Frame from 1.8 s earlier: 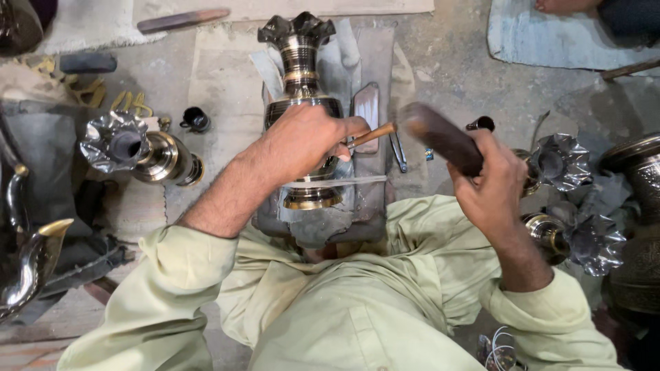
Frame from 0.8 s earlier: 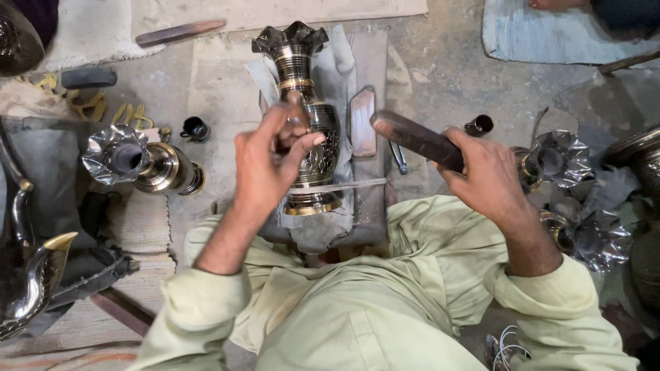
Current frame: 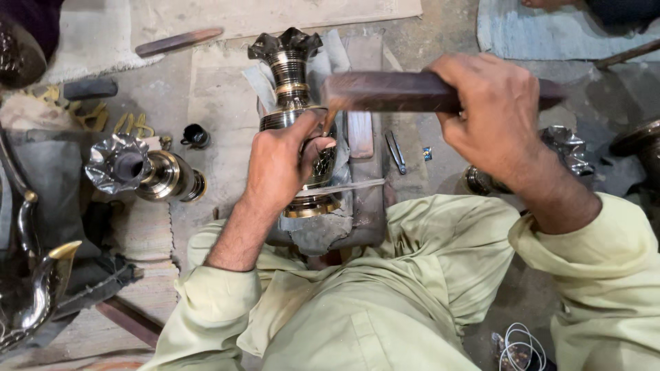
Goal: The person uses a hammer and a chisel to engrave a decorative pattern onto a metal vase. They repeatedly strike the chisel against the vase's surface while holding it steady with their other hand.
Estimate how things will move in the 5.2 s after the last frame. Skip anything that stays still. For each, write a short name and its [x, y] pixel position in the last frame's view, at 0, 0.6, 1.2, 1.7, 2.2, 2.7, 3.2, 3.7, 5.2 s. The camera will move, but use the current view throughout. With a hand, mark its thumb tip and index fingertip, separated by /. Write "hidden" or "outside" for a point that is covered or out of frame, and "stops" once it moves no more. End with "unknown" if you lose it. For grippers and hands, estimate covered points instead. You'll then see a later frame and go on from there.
dark wooden mallet stick: [443, 93] [449, 109] [440, 133] [436, 147] [451, 124] [430, 113] [461, 45] [448, 81] [454, 76]
small engraving chisel: [330, 118] [352, 118] [358, 130] [351, 108] [357, 124] [290, 105] [294, 120] [333, 105] [340, 109]
left hand: [331, 140]/[321, 116] [341, 143]/[340, 121] [342, 156]/[347, 131] [341, 140]/[347, 107] [337, 148]/[347, 122] [312, 129]/[292, 119] [315, 136]/[292, 133] [327, 129]/[322, 109] [332, 133]/[331, 108]
right hand: [441, 100]/[438, 78] [448, 116]/[459, 98] [441, 145]/[449, 124] [427, 169]/[434, 147] [446, 144]/[452, 122] [435, 132]/[438, 109] [427, 48]/[460, 23] [446, 94]/[445, 65] [442, 105]/[459, 84]

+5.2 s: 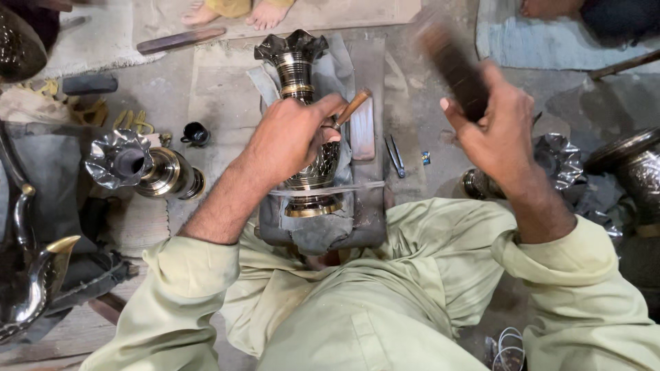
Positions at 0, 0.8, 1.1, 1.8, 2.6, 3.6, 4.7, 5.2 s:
dark wooden mallet stick: [464, 82] [447, 44] [456, 53] [430, 87] [464, 63] [428, 65] [397, 268] [397, 268]
small engraving chisel: [350, 110] [298, 111] [324, 108] [309, 105] [332, 94] [248, 101] [382, 202] [426, 232]
engraved metal vase with fluted rim: [303, 126] [303, 126] [303, 126] [303, 126] [303, 126] [303, 126] [315, 127] [317, 132]
left hand: [341, 133]/[341, 109] [317, 127]/[298, 118] [328, 127]/[317, 112] [323, 127]/[308, 110] [329, 120]/[328, 95] [281, 118]/[264, 102] [369, 213]/[378, 193] [391, 241]/[418, 219]
right hand: [450, 111]/[468, 90] [437, 70]/[445, 37] [442, 70]/[429, 33] [427, 101]/[424, 73] [458, 82]/[477, 56] [439, 94]/[446, 61] [341, 107]/[372, 58] [322, 138]/[338, 67]

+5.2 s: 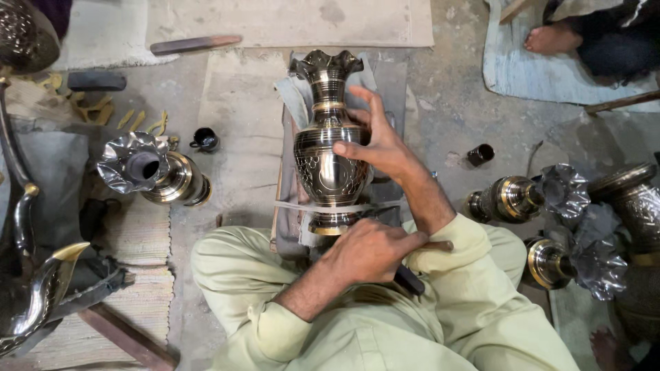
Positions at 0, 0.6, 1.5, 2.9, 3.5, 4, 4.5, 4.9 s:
dark wooden mallet stick: [410, 281] [410, 281] [410, 281] [468, 226] [450, 138] [455, 144] [455, 139] [452, 144]
small engraving chisel: [431, 245] [316, 236] [260, 212] [361, 122] [367, 126] [369, 134] [360, 134] [358, 127]
left hand: [396, 254]/[424, 233] [328, 253]/[326, 246] [277, 238]/[274, 220] [352, 152]/[356, 122] [352, 148]/[357, 125] [346, 151]/[360, 133] [338, 149]/[351, 135] [340, 145]/[352, 129]
right hand: [335, 150]/[351, 84] [369, 145]/[369, 128] outside [464, 244]/[455, 234] [453, 156]/[464, 122] [460, 162]/[468, 136] [464, 161]/[478, 136] [466, 174]/[467, 144]

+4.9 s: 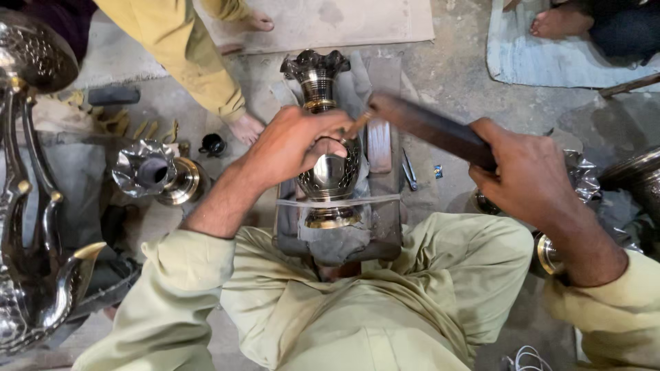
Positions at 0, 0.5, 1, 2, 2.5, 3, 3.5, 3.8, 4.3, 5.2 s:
dark wooden mallet stick: [454, 138] [420, 140] [413, 107] [447, 110] [442, 101] [456, 97] [463, 126] [485, 144] [462, 170] [451, 108]
small engraving chisel: [355, 127] [294, 149] [310, 159] [297, 147] [311, 152] [333, 137] [358, 136] [372, 154] [356, 140] [321, 140]
left hand: [339, 146]/[349, 129] [320, 161]/[304, 155] [329, 162]/[317, 145] [322, 156]/[307, 147] [331, 161]/[315, 146] [338, 152]/[330, 128] [349, 159]/[350, 141] [336, 166]/[366, 148] [344, 162]/[353, 140] [322, 159]/[317, 134]
right hand: [471, 167]/[471, 137] [417, 170]/[425, 142] [433, 121]/[411, 93] [445, 130]/[428, 94] [433, 119]/[411, 84] [466, 122]/[458, 85] [471, 149]/[475, 120] [474, 167]/[482, 145] [453, 195]/[467, 172] [443, 121]/[429, 88]

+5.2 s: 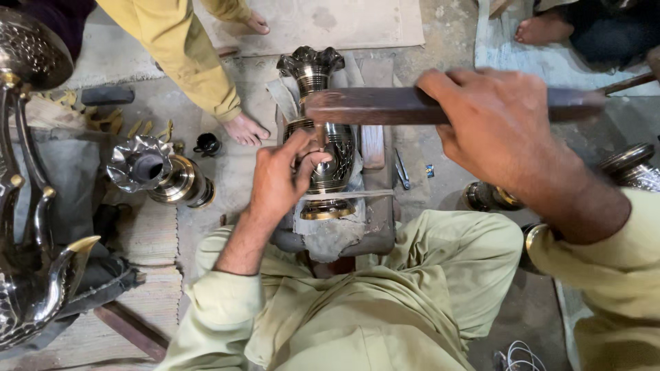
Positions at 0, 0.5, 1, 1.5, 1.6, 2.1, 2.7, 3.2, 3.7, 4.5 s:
dark wooden mallet stick: [449, 106] [415, 74] [375, 75] [334, 80] [352, 77] [409, 68] [631, 87] [468, 108] [450, 94] [474, 115]
small engraving chisel: [321, 136] [302, 142] [291, 152] [285, 150] [288, 139] [305, 143] [320, 119] [332, 122] [339, 127] [360, 134]
left hand: [321, 154]/[317, 130] [318, 155]/[305, 146] [312, 156]/[298, 157] [308, 154]/[292, 147] [311, 147]/[295, 141] [321, 148]/[305, 146] [331, 146]/[319, 124] [341, 146]/[326, 128] [343, 150]/[333, 125] [345, 153]/[353, 132]
right hand: [441, 119]/[428, 85] [407, 87]/[384, 58] [357, 91]/[333, 69] [359, 109]/[331, 56] [374, 106]/[350, 54] [390, 82]/[360, 58] [600, 36]/[652, 4] [463, 128]/[448, 88] [451, 110]/[452, 80] [458, 142]/[478, 119]

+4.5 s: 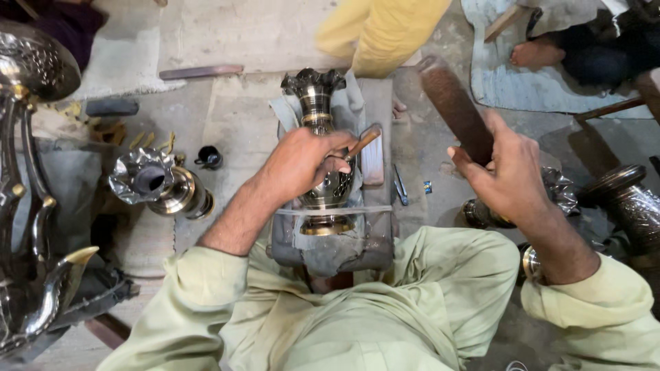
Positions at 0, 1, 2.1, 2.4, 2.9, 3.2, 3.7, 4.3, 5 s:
dark wooden mallet stick: [469, 129] [442, 167] [455, 129] [428, 84] [397, 69] [344, 78] [416, 84] [446, 125] [415, 81]
small engraving chisel: [360, 145] [329, 108] [349, 142] [324, 129] [293, 145] [288, 153] [273, 142] [347, 140] [318, 132]
left hand: [345, 163]/[353, 143] [336, 143]/[334, 116] [336, 159]/[344, 141] [328, 153]/[322, 127] [316, 152]/[300, 151] [312, 157]/[295, 156] [304, 149]/[291, 138] [330, 158]/[343, 136] [323, 155]/[315, 133]
right hand: [454, 154]/[473, 133] [423, 192]/[429, 175] [456, 148]/[460, 116] [439, 108]/[435, 66] [366, 84]/[339, 64] [357, 102]/[318, 57] [414, 108]/[386, 73] [457, 136]/[458, 108] [417, 104]/[411, 68]

